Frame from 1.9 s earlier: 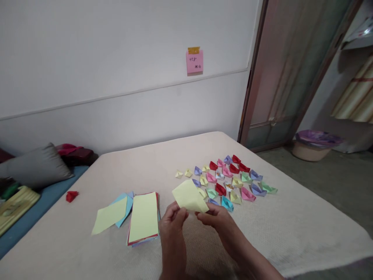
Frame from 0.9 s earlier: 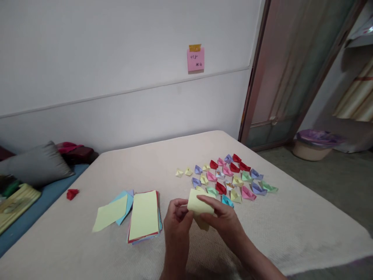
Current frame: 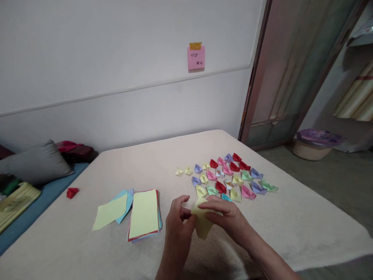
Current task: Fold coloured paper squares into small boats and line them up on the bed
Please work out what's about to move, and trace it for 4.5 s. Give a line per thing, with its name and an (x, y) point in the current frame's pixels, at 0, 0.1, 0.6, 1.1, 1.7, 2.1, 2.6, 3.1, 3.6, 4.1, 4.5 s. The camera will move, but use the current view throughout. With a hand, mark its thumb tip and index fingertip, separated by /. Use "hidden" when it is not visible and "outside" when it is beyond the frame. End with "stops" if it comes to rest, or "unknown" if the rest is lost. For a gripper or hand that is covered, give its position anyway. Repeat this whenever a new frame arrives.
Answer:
pale yellow folded paper: (202, 216) (203, 216) (199, 220) (202, 224) (203, 222) (199, 211) (199, 198) (196, 198) (197, 203) (194, 202) (193, 201)
left hand: (196, 214)/(191, 197) (195, 214)/(193, 199) (192, 214)/(197, 213) (195, 214)/(197, 215) (193, 213)/(194, 210) (193, 210)/(195, 210) (197, 210)/(185, 195) (197, 209)/(189, 198) (203, 211)/(203, 211) (201, 211)/(202, 212) (196, 209)/(200, 216)
right hand: (205, 213)/(199, 208) (205, 214)/(199, 204) (203, 213)/(201, 214) (204, 211)/(205, 219) (205, 211)/(204, 216) (206, 207)/(202, 210) (215, 206)/(205, 205) (209, 204)/(207, 193) (206, 206)/(210, 204) (208, 203)/(213, 196) (210, 208)/(209, 186)

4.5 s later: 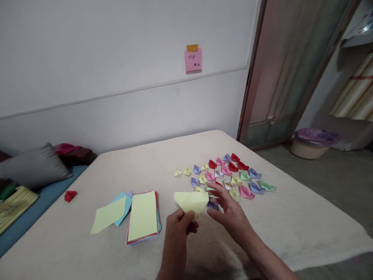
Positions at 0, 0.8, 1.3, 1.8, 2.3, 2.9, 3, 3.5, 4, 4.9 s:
pale yellow folded paper: (192, 202) (195, 206) (196, 207) (197, 207) (196, 206) (199, 201) (200, 199) (200, 197) (200, 198) (197, 200)
left hand: (195, 210)/(199, 218) (202, 217)/(203, 226) (203, 221)/(205, 227) (202, 222)/(206, 228) (200, 219)/(204, 226) (198, 215)/(197, 210) (196, 213)/(189, 203) (201, 216)/(201, 219) (200, 214)/(198, 219) (201, 213)/(195, 220)
right hand: (209, 209)/(207, 187) (204, 208)/(208, 213) (204, 208)/(208, 215) (205, 209)/(208, 216) (205, 211)/(208, 216) (204, 213)/(205, 217) (205, 211)/(206, 214) (205, 210)/(206, 213) (204, 211)/(207, 213) (202, 209)/(204, 208)

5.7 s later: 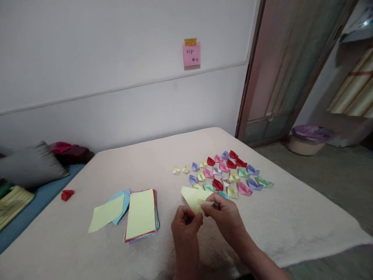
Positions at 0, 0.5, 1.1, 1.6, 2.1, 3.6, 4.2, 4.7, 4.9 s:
pale yellow folded paper: (196, 198) (196, 199) (198, 200) (196, 199) (195, 198) (195, 210) (196, 211) stops
left hand: (202, 213)/(195, 219) (199, 212)/(192, 220) (200, 214)/(192, 220) (198, 210)/(190, 216) (197, 211)/(185, 204) (195, 209)/(197, 209) (185, 207)/(184, 202) (188, 213)/(182, 213) (190, 213)/(180, 215)
right hand: (203, 204)/(207, 208) (203, 205)/(208, 187) (209, 196)/(206, 189) (201, 209)/(204, 185) (208, 198)/(211, 182) (200, 211)/(196, 205) (206, 213)/(199, 209) (206, 212)/(200, 210) (205, 209)/(200, 207)

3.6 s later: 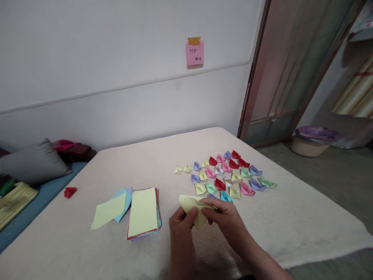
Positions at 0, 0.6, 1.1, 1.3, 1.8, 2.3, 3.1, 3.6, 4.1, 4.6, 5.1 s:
pale yellow folded paper: (197, 209) (198, 210) (200, 213) (200, 212) (201, 211) (201, 212) (201, 210) (202, 208) (196, 210) (198, 217) (200, 217)
left hand: (197, 208)/(200, 208) (187, 206)/(186, 201) (190, 212)/(184, 212) (192, 212)/(182, 214) (188, 210)/(185, 208) (189, 210)/(185, 204) (194, 211)/(192, 213) (194, 210)/(187, 205) (189, 207)/(178, 196) (196, 212)/(189, 197) (195, 207)/(181, 193)
right hand: (203, 210)/(198, 204) (208, 212)/(201, 208) (208, 211)/(202, 209) (208, 208)/(203, 206) (209, 206)/(206, 204) (207, 208)/(204, 207) (215, 213)/(209, 217) (205, 206)/(210, 192) (208, 203)/(212, 198) (203, 217)/(201, 199) (201, 220)/(203, 212)

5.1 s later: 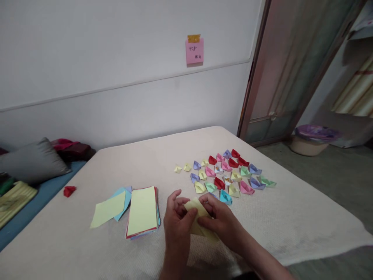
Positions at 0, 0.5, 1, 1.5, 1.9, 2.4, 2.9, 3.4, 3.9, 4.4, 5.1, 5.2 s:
pale yellow folded paper: (199, 215) (198, 215) (195, 214) (195, 219) (198, 226) (198, 215) (192, 208) (187, 205) (188, 206) stops
left hand: (194, 206)/(180, 192) (188, 207)/(186, 203) (190, 205)/(191, 206) (188, 206)/(186, 209) (192, 206)/(189, 217) (199, 212)/(202, 213) (196, 211)/(198, 209) (187, 205)/(189, 204) (189, 206)/(191, 206) (193, 208)/(195, 204) (192, 205)/(196, 206) (191, 205)/(196, 206)
right hand: (200, 219)/(203, 211) (196, 210)/(207, 215) (195, 211)/(201, 218) (197, 219)/(203, 216) (199, 224)/(204, 215) (200, 218)/(205, 210) (203, 213)/(207, 205) (202, 213)/(203, 205) (201, 213)/(202, 205) (204, 212)/(203, 212) (200, 204)/(203, 214) (203, 201)/(203, 215)

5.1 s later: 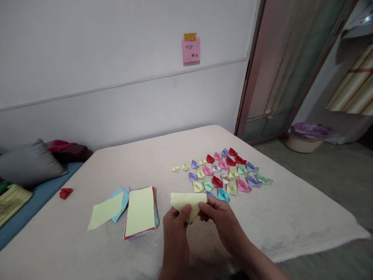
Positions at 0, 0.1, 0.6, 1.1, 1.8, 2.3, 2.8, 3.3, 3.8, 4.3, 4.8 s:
pale yellow folded paper: (190, 205) (189, 204) (202, 220) (202, 211) (193, 208) (196, 212) (199, 211) (199, 215) (191, 211) (200, 223) (198, 224)
left hand: (190, 204)/(195, 205) (189, 204)/(194, 205) (199, 218)/(200, 219) (202, 218)/(201, 212) (193, 207)/(194, 201) (186, 207)/(188, 205) (189, 209)/(189, 210) (196, 213)/(194, 207) (186, 206)/(184, 211) (199, 214)/(195, 221) (184, 201)/(185, 217)
right hand: (198, 203)/(201, 212) (201, 200)/(202, 214) (200, 216)/(199, 218) (205, 214)/(202, 214) (200, 205)/(200, 206) (204, 205)/(203, 205) (211, 207)/(209, 211) (203, 208)/(205, 216) (205, 203)/(209, 212) (201, 216)/(201, 222) (200, 217)/(200, 223)

